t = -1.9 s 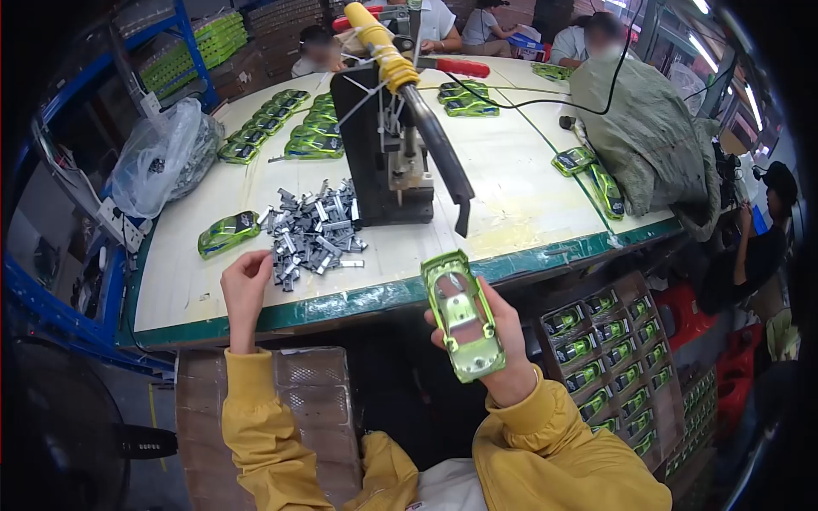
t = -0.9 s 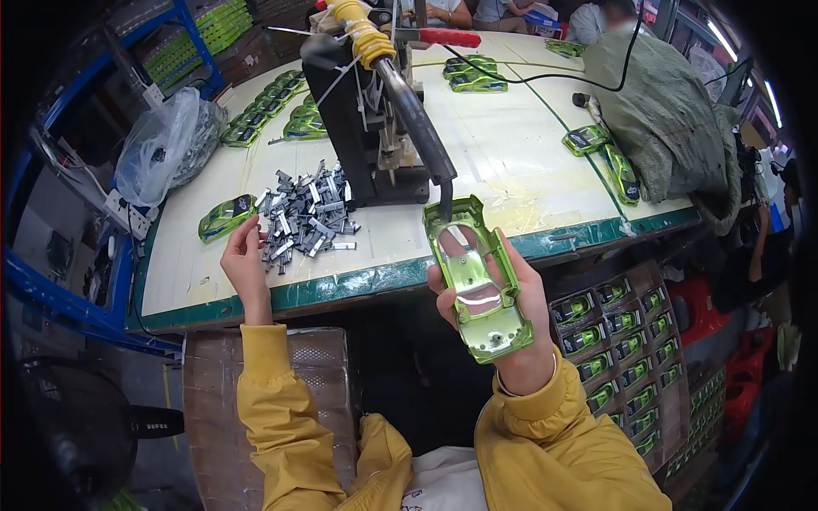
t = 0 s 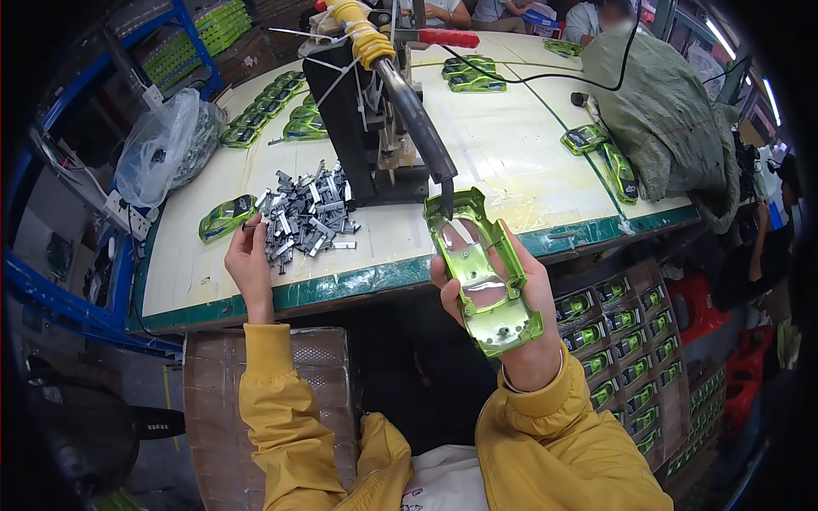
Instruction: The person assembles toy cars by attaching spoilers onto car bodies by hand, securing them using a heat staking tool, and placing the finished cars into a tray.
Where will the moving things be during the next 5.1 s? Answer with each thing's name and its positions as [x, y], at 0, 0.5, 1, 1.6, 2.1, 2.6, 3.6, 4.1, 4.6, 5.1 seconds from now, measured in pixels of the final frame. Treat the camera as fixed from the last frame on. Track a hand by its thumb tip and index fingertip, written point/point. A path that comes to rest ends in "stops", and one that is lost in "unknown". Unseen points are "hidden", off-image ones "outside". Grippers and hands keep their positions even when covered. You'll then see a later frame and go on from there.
green toy car body: [482, 273] [480, 274] [478, 274] [451, 286] [464, 279] [467, 279] [468, 277] [466, 276] [603, 348] hidden
left hand: [259, 227]/[257, 214] [262, 225]/[255, 212] [263, 226]/[261, 218] [255, 226]/[245, 211] [256, 226]/[243, 216] [257, 227]/[244, 217] [260, 226]/[247, 217] [260, 226]/[248, 214] [244, 225]/[236, 219] [248, 230]/[241, 222]
right hand: [503, 225]/[462, 224] [502, 222]/[464, 225] [502, 223]/[459, 223] [473, 234]/[430, 238] [483, 228]/[440, 230] [486, 228]/[445, 231] [485, 227]/[444, 228] [483, 228]/[445, 226] [629, 330]/[618, 314] [644, 272]/[650, 270]

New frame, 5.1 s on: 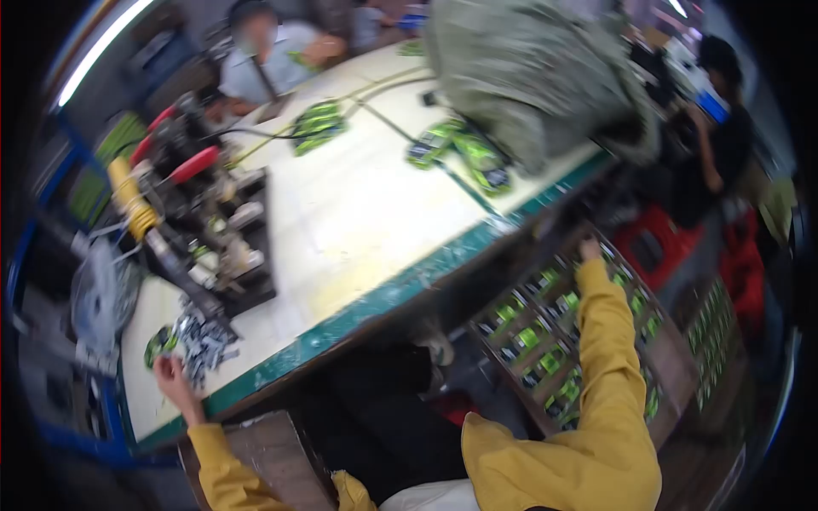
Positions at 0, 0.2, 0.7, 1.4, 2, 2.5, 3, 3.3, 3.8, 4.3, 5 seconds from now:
green toy car body: [161, 344] [161, 344] [161, 344] [161, 344] [159, 354] [158, 356] [158, 372] [161, 416] [323, 382] [315, 363] [312, 362]
left hand: [172, 357]/[166, 352] [176, 355]/[169, 352] [175, 354]/[170, 348] [142, 359]/[144, 364] [142, 359]/[145, 363] [144, 356]/[146, 361] [142, 379]/[144, 373] [150, 365]/[148, 356] [184, 327]/[179, 320] [176, 331]/[174, 320] [160, 323]/[159, 327]
right hand: [578, 238]/[586, 232] [572, 230]/[582, 228] [575, 255]/[579, 238] [163, 388]/[140, 373] [161, 370]/[132, 350] [159, 372]/[129, 352] [155, 382]/[140, 370] [151, 433]/[127, 403] [299, 361]/[266, 365] [290, 337]/[255, 346] [283, 335]/[244, 344]

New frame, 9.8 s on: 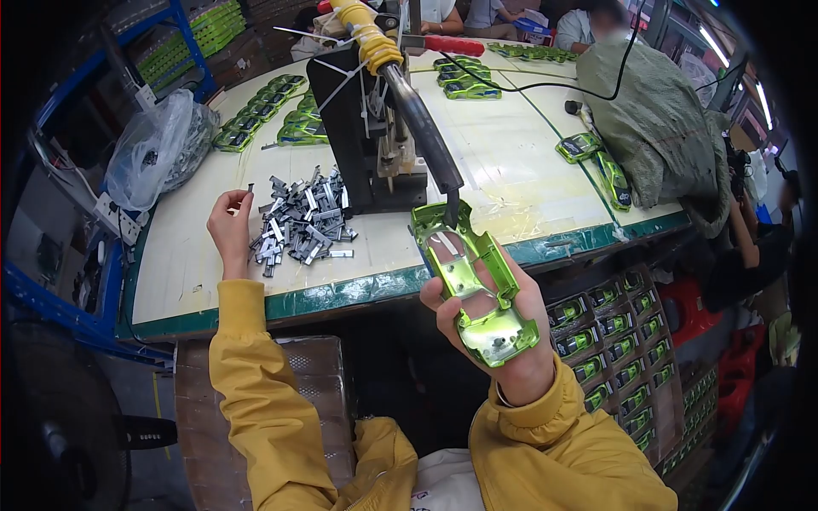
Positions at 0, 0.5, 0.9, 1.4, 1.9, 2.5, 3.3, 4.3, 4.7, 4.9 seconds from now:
green toy car body: [473, 284] [478, 284] [613, 354] [671, 390] hidden hidden hidden hidden hidden hidden
green toy car body: [303, 137] [303, 137] hidden hidden hidden [313, 133] [269, 188] [258, 197] [256, 199] [239, 192]
small grey spoiler: [249, 189] [246, 188] [237, 190] [243, 184] [249, 178] [245, 188] [241, 200] [240, 198] [243, 192] [224, 178]
left hand: [248, 195]/[245, 195] [245, 194]/[242, 195] [238, 194]/[235, 195] [216, 189]/[215, 188] [251, 185]/[249, 184] [295, 131]/[292, 130] [238, 194]/[241, 198] [242, 191]/[236, 206] [244, 191]/[237, 207] [223, 177]/[232, 187]
right hand: [490, 239]/[455, 237] [494, 246]/[464, 246] [635, 341]/[621, 332] [665, 390]/[677, 389] [680, 350]/[689, 343] [419, 333]/[396, 328] [268, 199]/[254, 174] [260, 211]/[253, 180] [258, 211]/[249, 180] [242, 204]/[230, 174]

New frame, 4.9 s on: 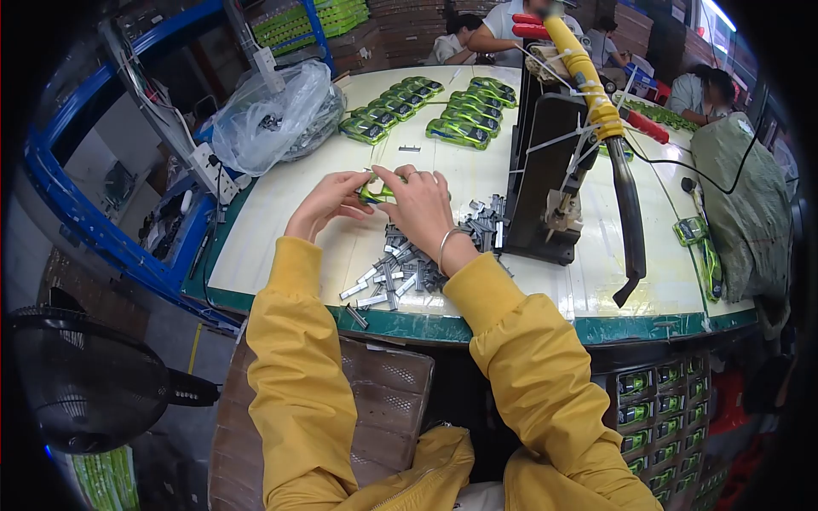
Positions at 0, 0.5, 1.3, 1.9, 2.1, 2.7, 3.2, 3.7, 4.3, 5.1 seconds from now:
green toy car body: [383, 192] [345, 229] [523, 395] [571, 411] [564, 421] [595, 372] [620, 355] [628, 358] hidden hidden
small grey spoiler: hidden hidden hidden hidden [416, 310] [396, 270] [433, 182] [409, 193] [407, 185] [398, 187]
left hand: [368, 171]/[373, 183] [331, 188]/[327, 185] [375, 313]/[361, 282] [488, 264]/[484, 254] [551, 355]/[550, 359] [381, 269]/[370, 262] [426, 189]/[424, 186] [399, 189]/[406, 178] [397, 185]/[395, 181] [391, 186]/[387, 185]
right hand: [386, 206]/[381, 171] [351, 246]/[325, 190] [546, 383]/[513, 329] [595, 377]/[565, 361] [589, 390]/[554, 369] [613, 341]/[596, 339] [640, 320]/[624, 313] [648, 323]/[632, 314] unknown

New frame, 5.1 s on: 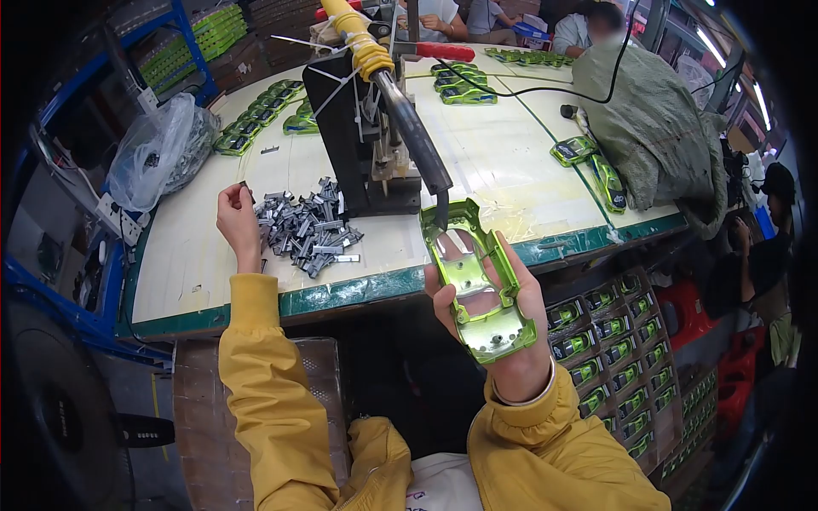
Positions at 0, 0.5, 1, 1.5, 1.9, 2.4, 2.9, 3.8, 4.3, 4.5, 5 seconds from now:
green toy car body: hidden [471, 282] [457, 285] [452, 289] [459, 290] [463, 285] [462, 286] [460, 286] [551, 340] [640, 381] hidden
left hand: [243, 188]/[241, 188] [245, 190]/[240, 194] [241, 191]/[236, 190] [247, 186]/[239, 178] [252, 184]/[247, 189] [252, 182]/[249, 183] [252, 181]/[249, 182] [255, 182]/[249, 181] [239, 188]/[232, 179] [227, 180]/[219, 171] [234, 196]/[225, 184]

